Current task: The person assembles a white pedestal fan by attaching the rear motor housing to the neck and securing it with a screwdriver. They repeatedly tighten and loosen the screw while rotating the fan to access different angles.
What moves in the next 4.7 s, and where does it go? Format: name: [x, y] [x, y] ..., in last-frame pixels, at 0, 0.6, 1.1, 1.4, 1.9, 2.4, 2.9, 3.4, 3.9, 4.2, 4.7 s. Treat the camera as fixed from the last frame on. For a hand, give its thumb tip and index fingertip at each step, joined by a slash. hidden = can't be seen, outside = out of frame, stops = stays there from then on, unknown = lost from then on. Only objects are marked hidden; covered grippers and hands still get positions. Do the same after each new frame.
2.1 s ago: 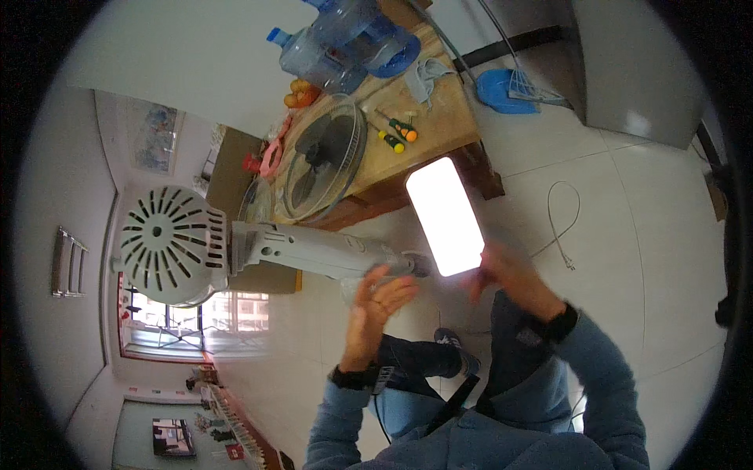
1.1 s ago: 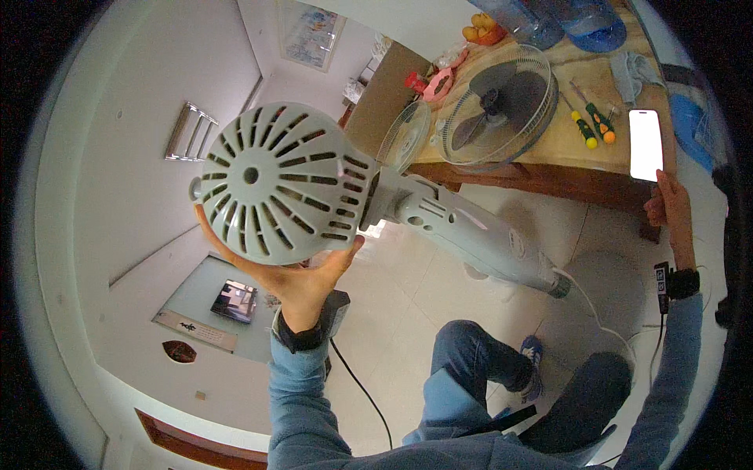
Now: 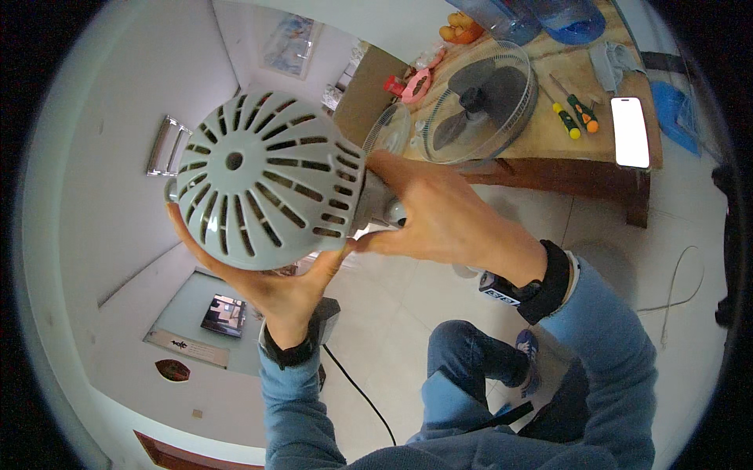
white pedestal fan: [371, 197] [365, 200] [369, 197] [370, 195] [388, 186] [386, 186] [377, 185] [372, 189] [373, 186] stops
left hand: [350, 242]/[176, 224] [297, 270]/[206, 192] [311, 255]/[263, 196] [299, 252]/[255, 191] [309, 242]/[246, 158] [309, 240]/[253, 162] [294, 234]/[235, 171] [289, 244]/[237, 181] [286, 239]/[231, 178] [292, 239]/[237, 175] [295, 245]/[253, 180]
right hand: [361, 236]/[358, 174] [364, 231]/[361, 170] [387, 230]/[391, 178] [386, 225]/[388, 178] [395, 223]/[391, 162] [413, 222]/[426, 177] [415, 218]/[429, 178] [412, 221]/[424, 181] [413, 222]/[422, 177] stops

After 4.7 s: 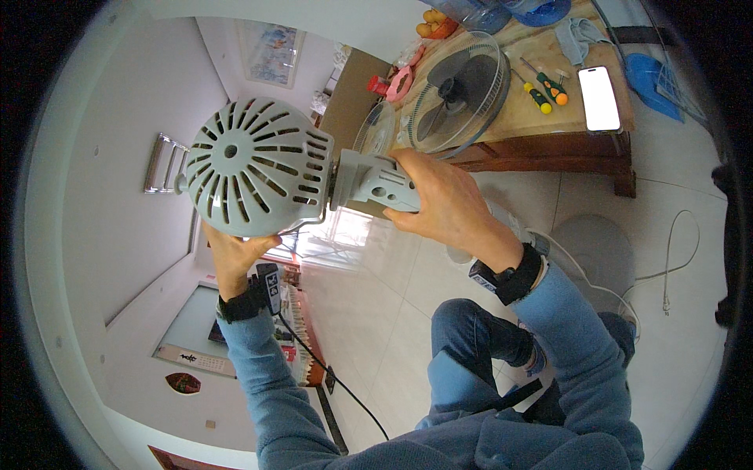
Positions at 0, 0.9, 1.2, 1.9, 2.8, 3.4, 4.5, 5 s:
white pedestal fan: [353, 177] [355, 175] [352, 178] [356, 178] [358, 178] [362, 178] [356, 173] [368, 172]
left hand: [281, 239]/[239, 183] [283, 235]/[231, 180] [270, 245]/[209, 215] [360, 197]/[348, 178] [360, 205]/[355, 179] [367, 200]/[359, 176] [332, 213]/[348, 168] [363, 200]/[364, 163]

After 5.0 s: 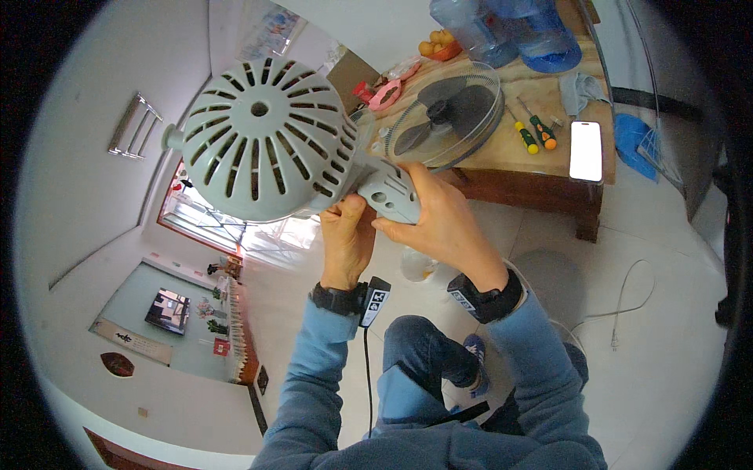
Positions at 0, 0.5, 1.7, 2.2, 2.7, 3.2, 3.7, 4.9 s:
white pedestal fan: [361, 174] [398, 184] [370, 179] [369, 163] [367, 162] [366, 173] [363, 167] [351, 168]
green and orange screwdriver: [540, 128] [540, 128] [540, 128] [540, 128] [540, 128] [537, 124] [555, 107] [534, 203]
left hand: [353, 202]/[356, 164] [376, 195]/[369, 169] [357, 174]/[374, 157] [365, 163]/[376, 159] [369, 170]/[379, 152] [391, 176]/[384, 154] [399, 181]/[382, 137] [326, 227]/[358, 136]
right hand: [381, 222]/[396, 166] [400, 221]/[413, 172] [408, 262]/[411, 200] [420, 253]/[412, 199] [526, 164]/[531, 158] [545, 147]/[546, 136] [571, 130]/[573, 110] [580, 213]/[581, 183]

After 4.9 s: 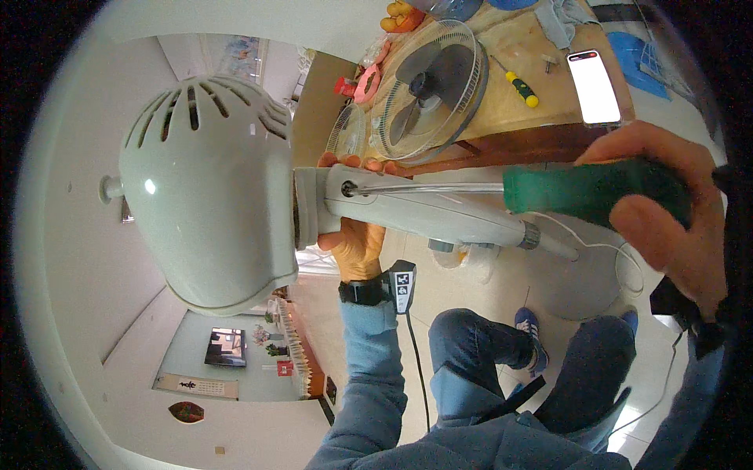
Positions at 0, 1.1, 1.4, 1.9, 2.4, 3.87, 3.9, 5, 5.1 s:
white pedestal fan: [324, 197] [323, 198] [336, 191] [348, 185] [349, 182] [398, 145] [409, 147] [353, 179] [352, 180]
green and orange screwdriver: [547, 189] [491, 217] [466, 251] [522, 219] [447, 288] [463, 133] [491, 111] hidden hidden
left hand: [316, 271]/[321, 157] [323, 260]/[316, 155] [319, 260]/[323, 150] [333, 243]/[336, 143] [336, 241]/[340, 140] [398, 170]/[396, 143] [408, 166]/[404, 139] [413, 209]/[379, 171] [412, 209]/[380, 174]
right hand: [611, 194]/[602, 142] [585, 276]/[581, 177] [584, 244]/[564, 153] [588, 193]/[606, 138] [574, 244]/[604, 226] [620, 120]/[514, 50] [631, 89]/[504, 14] unknown

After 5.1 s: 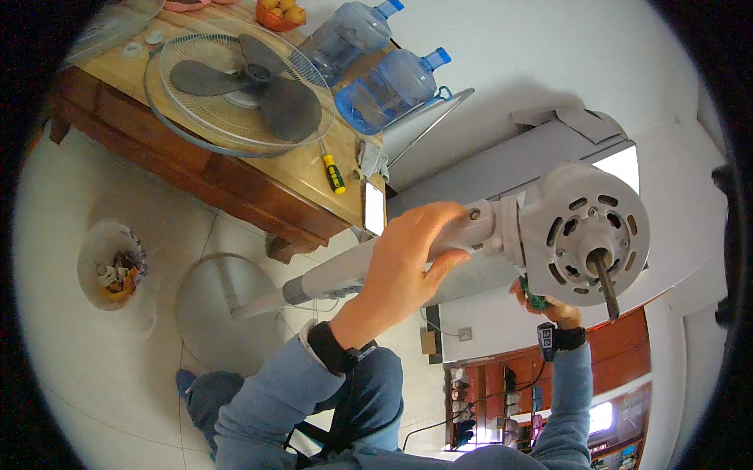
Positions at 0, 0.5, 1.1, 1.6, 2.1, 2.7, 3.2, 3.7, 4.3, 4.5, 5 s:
white pedestal fan: [499, 227] [499, 224] [466, 223] [409, 188] [436, 175] [423, 165] [420, 162] [426, 174] [419, 175] [425, 175] [431, 183]
green and orange screwdriver: [529, 291] [539, 291] [551, 291] [508, 262] [495, 266] [495, 257] [487, 250] [498, 247] [509, 253] [497, 255] [492, 251]
left hand: [462, 253]/[458, 215] [460, 254]/[463, 214] [447, 248]/[450, 208] [398, 209]/[386, 205] [430, 225]/[419, 168] [415, 211]/[409, 160] [416, 209]/[400, 156] [420, 222]/[412, 164] [415, 223]/[405, 159] [420, 223]/[413, 163] [426, 225]/[409, 205]
right hand: [537, 291]/[520, 276] [539, 286]/[541, 270] [535, 285]/[545, 267] [512, 279]/[511, 264] [508, 286]/[478, 270] [500, 273]/[488, 245] [494, 268]/[477, 248] [499, 264]/[496, 239] [508, 274]/[502, 254] [501, 272]/[482, 273] [498, 263]/[485, 259]

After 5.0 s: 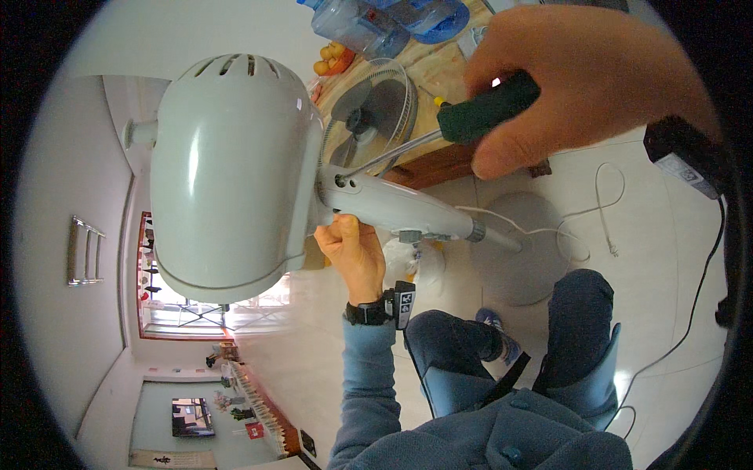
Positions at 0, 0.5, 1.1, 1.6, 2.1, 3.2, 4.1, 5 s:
green and orange screwdriver: [465, 121] [453, 104] [439, 115] [426, 129] [438, 117] [472, 129] [476, 131] [435, 107]
right hand: [488, 131]/[516, 115] [482, 127]/[502, 90] [490, 134]/[485, 80] [498, 146]/[492, 87] [501, 163]/[486, 107] [494, 141]/[504, 101] [525, 164]/[538, 125] [507, 116]/[490, 78]

